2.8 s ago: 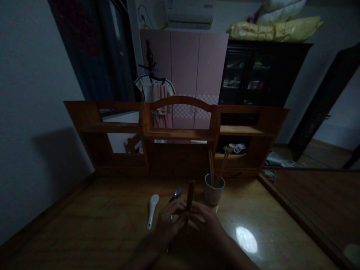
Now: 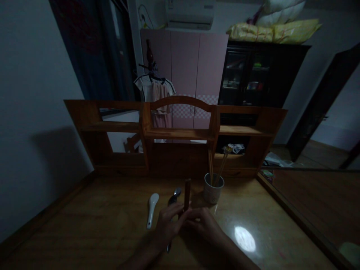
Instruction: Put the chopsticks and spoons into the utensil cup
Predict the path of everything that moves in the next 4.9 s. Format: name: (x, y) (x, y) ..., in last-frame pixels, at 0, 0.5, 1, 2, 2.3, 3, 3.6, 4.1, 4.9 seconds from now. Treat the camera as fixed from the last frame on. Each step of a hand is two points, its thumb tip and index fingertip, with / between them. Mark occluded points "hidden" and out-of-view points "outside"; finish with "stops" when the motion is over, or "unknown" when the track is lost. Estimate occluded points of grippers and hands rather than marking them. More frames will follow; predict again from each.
pair of brown wooden chopsticks: (187, 201) (187, 202) (188, 202) (184, 199) (183, 202) (179, 198) (177, 198) (175, 197) (174, 194)
left hand: (189, 213)/(192, 204) (189, 213)/(193, 208) (189, 213)/(193, 209) (187, 211)/(191, 206) (186, 209)/(190, 201) (185, 203)/(188, 200) (183, 202)/(186, 204) (180, 199)/(183, 198) (177, 195)/(181, 196)

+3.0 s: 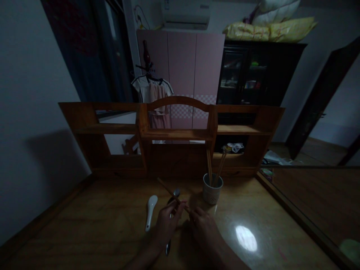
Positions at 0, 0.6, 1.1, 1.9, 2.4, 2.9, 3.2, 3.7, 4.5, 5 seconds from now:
left hand: (183, 204)/(187, 201) (182, 203)/(184, 205) (178, 200)/(181, 199) (175, 197)/(179, 197) (176, 197)/(180, 196) (176, 198)/(180, 197) (176, 198)/(180, 197) (175, 198)/(179, 197) (176, 198)/(180, 197) (176, 198)/(180, 201)
right hand: (195, 218)/(187, 215) (192, 218)/(183, 211) (185, 221)/(185, 202) (194, 205)/(188, 204) (187, 215)/(182, 209) (187, 213)/(181, 204) (188, 212)/(182, 202) (188, 212)/(183, 200) (188, 212)/(184, 202) (188, 213)/(184, 205)

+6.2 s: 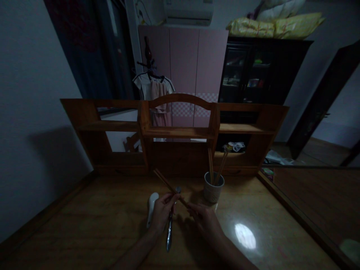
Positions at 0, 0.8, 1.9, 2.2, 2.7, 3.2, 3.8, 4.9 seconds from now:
right hand: (191, 212)/(184, 206) (190, 212)/(188, 220) (190, 216)/(187, 215) (190, 212)/(188, 215) (189, 213)/(187, 218) (190, 213)/(186, 216) (189, 214)/(186, 220) (189, 213)/(186, 215)

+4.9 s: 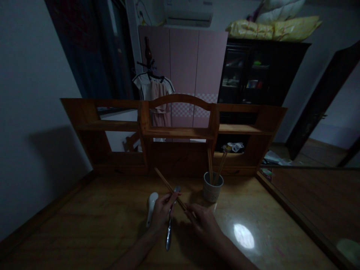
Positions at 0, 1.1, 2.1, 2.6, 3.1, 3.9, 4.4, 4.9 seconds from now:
pair of brown wooden chopsticks: (173, 193) (173, 193) (174, 195) (174, 195) (184, 202) (195, 205) (196, 206) hidden
left hand: (177, 194)/(180, 196) (177, 194)/(175, 205) (177, 195)/(180, 197) (177, 194)/(181, 197) (180, 196)/(183, 202) (195, 223)/(198, 221) (196, 222)/(198, 221) (182, 199)/(193, 205)

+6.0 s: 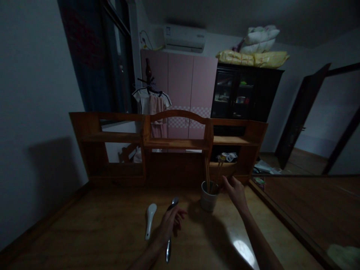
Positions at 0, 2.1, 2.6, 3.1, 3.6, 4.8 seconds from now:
metal spoon: (169, 240) (169, 240) (169, 240) (169, 235) (185, 222) (211, 175)
left hand: (177, 205)/(185, 212) (181, 213)/(185, 209) (177, 210)/(179, 206) (169, 214)/(169, 202) (190, 218)/(191, 213) (179, 204)/(186, 218)

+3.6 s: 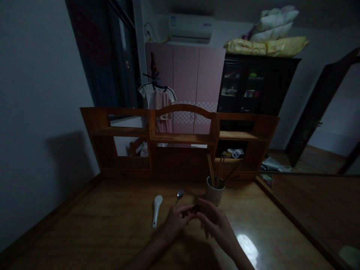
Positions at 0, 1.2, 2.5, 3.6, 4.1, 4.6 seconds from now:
metal spoon: (190, 212) (219, 168) hidden hidden hidden hidden
metal spoon: (178, 199) (178, 199) (178, 199) (184, 199) (198, 204) (231, 171)
left hand: (194, 210)/(195, 206) (184, 197)/(191, 210) (180, 195)/(185, 205) (182, 207)/(182, 209) (192, 216)/(195, 212) (191, 213)/(196, 204)
right hand: (202, 214)/(199, 202) (233, 154)/(232, 161) (206, 173)/(213, 181) (200, 190)/(200, 192) (210, 189)/(211, 198) (246, 154)/(243, 161)

